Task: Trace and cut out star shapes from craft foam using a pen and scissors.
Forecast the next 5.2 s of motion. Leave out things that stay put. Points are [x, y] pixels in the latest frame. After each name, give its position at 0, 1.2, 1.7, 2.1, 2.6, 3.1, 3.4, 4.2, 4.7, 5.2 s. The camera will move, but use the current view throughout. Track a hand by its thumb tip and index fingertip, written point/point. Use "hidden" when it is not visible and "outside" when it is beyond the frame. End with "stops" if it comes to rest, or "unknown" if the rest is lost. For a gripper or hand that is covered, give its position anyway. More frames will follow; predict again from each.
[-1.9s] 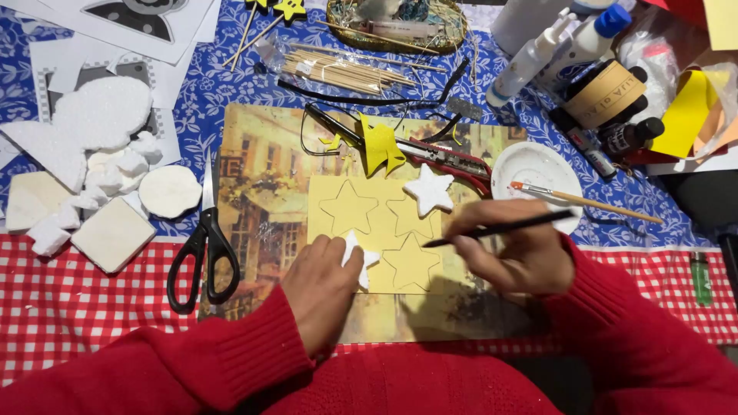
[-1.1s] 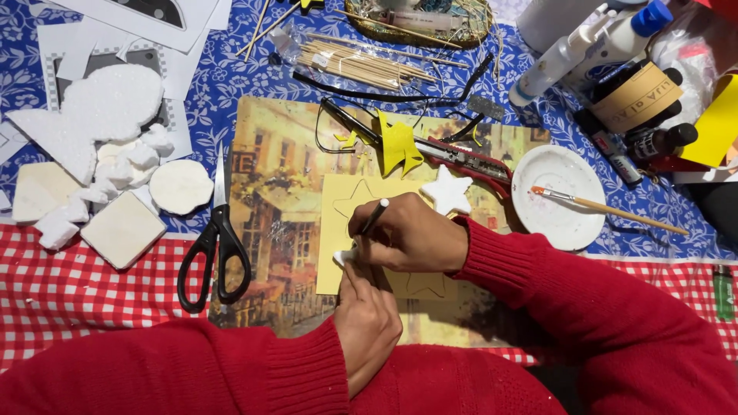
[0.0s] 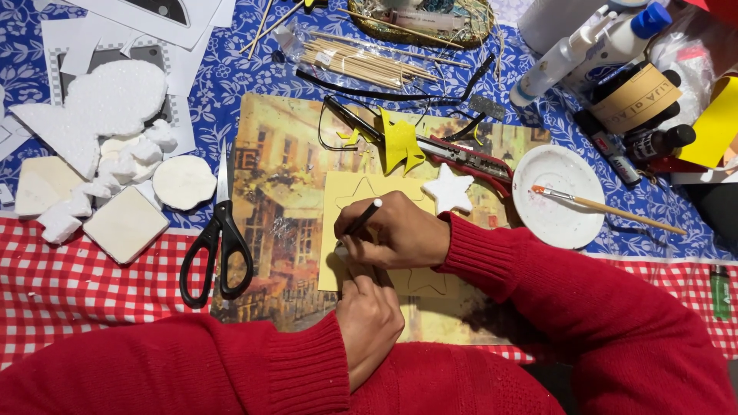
black pen with white end: [361, 221] [374, 195] [394, 218] [400, 221] [415, 232] [428, 247] [428, 255] [429, 277] [437, 274] [425, 297]
white foam star: [345, 252] [359, 257] [360, 251] [360, 251] [362, 251] [365, 254] [367, 252] [367, 248] stops
left hand: [373, 316]/[360, 306] [371, 307]/[368, 271] [374, 307]/[364, 270] [374, 305]/[363, 271] [350, 291]/[369, 255] [357, 285]/[368, 257] [357, 292]/[347, 286] [363, 282]/[360, 284] [363, 279]/[360, 280] [367, 275]/[364, 274]
right hand: [349, 247]/[344, 237] [364, 227]/[369, 221] [378, 247]/[383, 234] [382, 241]/[385, 236] [399, 249]/[397, 245] [411, 259]/[410, 257] [411, 268]/[409, 264] [411, 290]/[399, 275] [415, 288]/[406, 278] [411, 311]/[396, 294]

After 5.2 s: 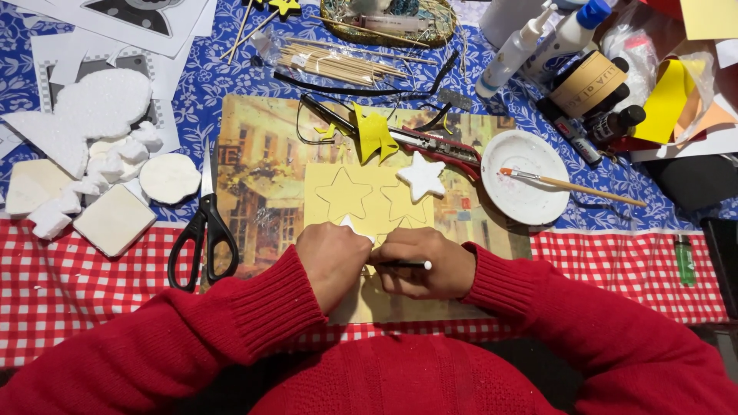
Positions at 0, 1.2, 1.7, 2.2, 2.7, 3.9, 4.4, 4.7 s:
black pen with white end: [401, 264] [388, 297] [384, 281] [397, 277] [375, 281] [417, 207] [313, 224] [308, 233]
white foam star: [348, 224] [366, 254] [366, 256] [365, 257] hidden [341, 234] hidden hidden
left hand: [349, 252]/[346, 252] [348, 251]/[344, 250] [350, 252]/[344, 251] [349, 251]/[346, 249] [341, 248]/[336, 243] [345, 275]/[334, 268] [386, 296]/[355, 287] [411, 300]/[364, 304]
right hand: [389, 279]/[373, 263] [376, 295]/[366, 284] [372, 295]/[365, 278] [384, 288]/[372, 276] [364, 294]/[349, 277] [388, 216]/[384, 208] [317, 257]/[318, 256] [310, 266]/[322, 259]

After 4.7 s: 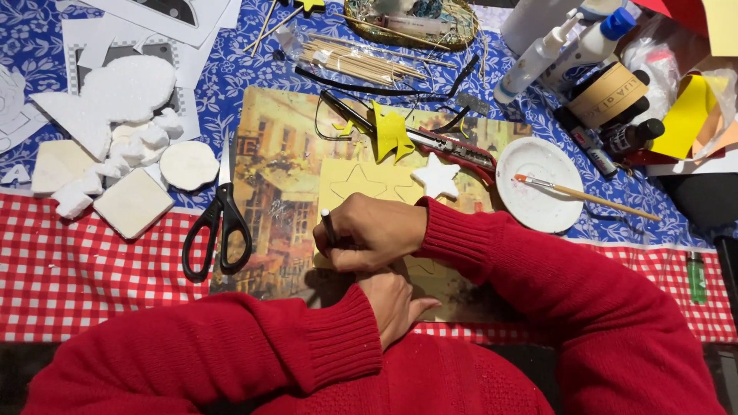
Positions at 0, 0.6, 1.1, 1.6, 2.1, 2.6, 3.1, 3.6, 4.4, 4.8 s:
black pen with white end: [330, 229] [331, 213] [330, 213] [323, 224] [331, 206] [334, 203] [372, 185] [537, 197] [451, 301] [454, 289]
white foam star: hidden hidden hidden hidden [350, 259] [350, 259] [351, 243] [362, 245] [279, 190] [279, 190]
left hand: [423, 302]/[376, 303] [432, 312]/[378, 307] [433, 310]/[378, 305] [431, 310]/[377, 303] [432, 311]/[376, 296] [432, 309]/[376, 292] [429, 303]/[379, 288] [361, 275]/[348, 233] [382, 332]/[380, 266] [418, 328]/[415, 258]
right hand: [330, 262]/[341, 256] [337, 244]/[338, 241] [337, 247]/[337, 247] [326, 250]/[335, 236] [332, 229]/[332, 222] [335, 230]/[335, 224] [353, 202]/[353, 203] [500, 202]/[489, 200] [431, 326]/[416, 282] [442, 305]/[427, 274]

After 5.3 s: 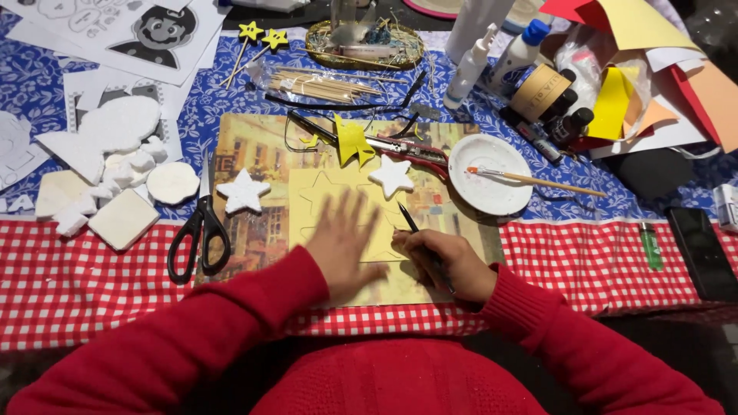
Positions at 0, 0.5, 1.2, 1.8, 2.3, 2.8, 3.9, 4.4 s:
black pen with white end: [426, 247] [426, 245] [437, 193] stops
yellow foam sheet with star outlines: [346, 212] [339, 227] [347, 226] [334, 194] [332, 136] [353, 139] [271, 82] [324, 113]
black-handled scissors: [204, 214] [204, 214] [204, 214] [204, 214] [204, 214] [204, 214] [224, 230] [303, 251]
left hand: [390, 260]/[374, 198] [379, 252]/[362, 196] [315, 237]/[292, 171] [296, 165]/[289, 158] [280, 128]/[278, 115] [321, 159]/[322, 145] [234, 137]/[226, 111] [287, 164]/[286, 143]
right hand: [419, 250]/[405, 251] [418, 256]/[408, 247] [446, 221]/[426, 202] [410, 214]/[402, 196] [426, 176]/[431, 139] [426, 169]/[422, 163] [229, 306]/[201, 292] [323, 273]/[333, 268]

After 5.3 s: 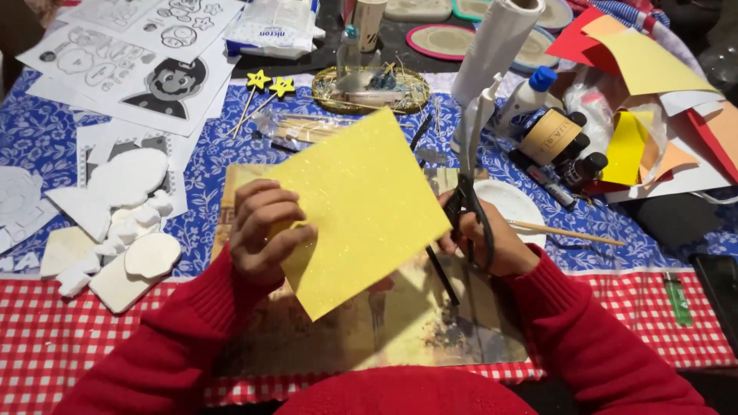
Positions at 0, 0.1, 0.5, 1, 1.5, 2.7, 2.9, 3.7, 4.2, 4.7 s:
yellow foam sheet with star outlines: [355, 211] [364, 222] [332, 170] [331, 152] [331, 150] [334, 156] [349, 172] [371, 197] [373, 208] [370, 242]
black-handled scissors: [466, 190] [465, 195] [468, 203] [397, 270] [396, 258] [393, 258] [395, 257] [406, 254] [409, 249] [416, 246]
left hand: [310, 227]/[308, 225] [317, 243]/[315, 230] [309, 205]/[312, 191] [306, 199]/[299, 184] [314, 202]/[306, 188] [318, 208]/[309, 191] [331, 218]/[324, 200] [351, 236]/[351, 223] [363, 245]/[361, 232] [374, 262]/[377, 245]
right hand: [458, 221]/[442, 206] [463, 220]/[436, 208] [488, 223]/[441, 217] [404, 311]/[389, 288] [400, 305]/[389, 280] [391, 298]/[392, 283] [393, 295]/[392, 281] [395, 283]/[391, 282] [398, 286]/[394, 277] [395, 288]/[390, 261]

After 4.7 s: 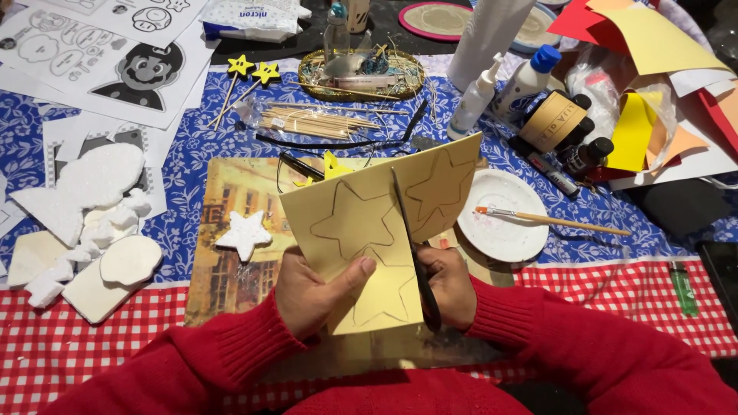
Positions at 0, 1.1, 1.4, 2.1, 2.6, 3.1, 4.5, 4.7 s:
yellow foam sheet with star outlines: [363, 242] [353, 222] [355, 208] [342, 204] [341, 201] [344, 204] [351, 212] [349, 210]
black-handled scissors: [413, 251] [477, 209] [490, 207] [386, 265] [391, 264] stops
left hand: [368, 264]/[372, 246] [334, 243]/[349, 214] [327, 221]/[331, 212] [321, 237]/[308, 212] [323, 237]/[309, 214] [310, 232]/[305, 215] [323, 239]/[322, 222] [324, 238]/[323, 222]
right hand: [392, 288]/[385, 258] [420, 241]/[430, 218] [431, 232]/[440, 204] [397, 321]/[381, 289] [398, 312]/[379, 279] [389, 309]/[385, 281] [394, 312]/[392, 294] [392, 309]/[392, 291]

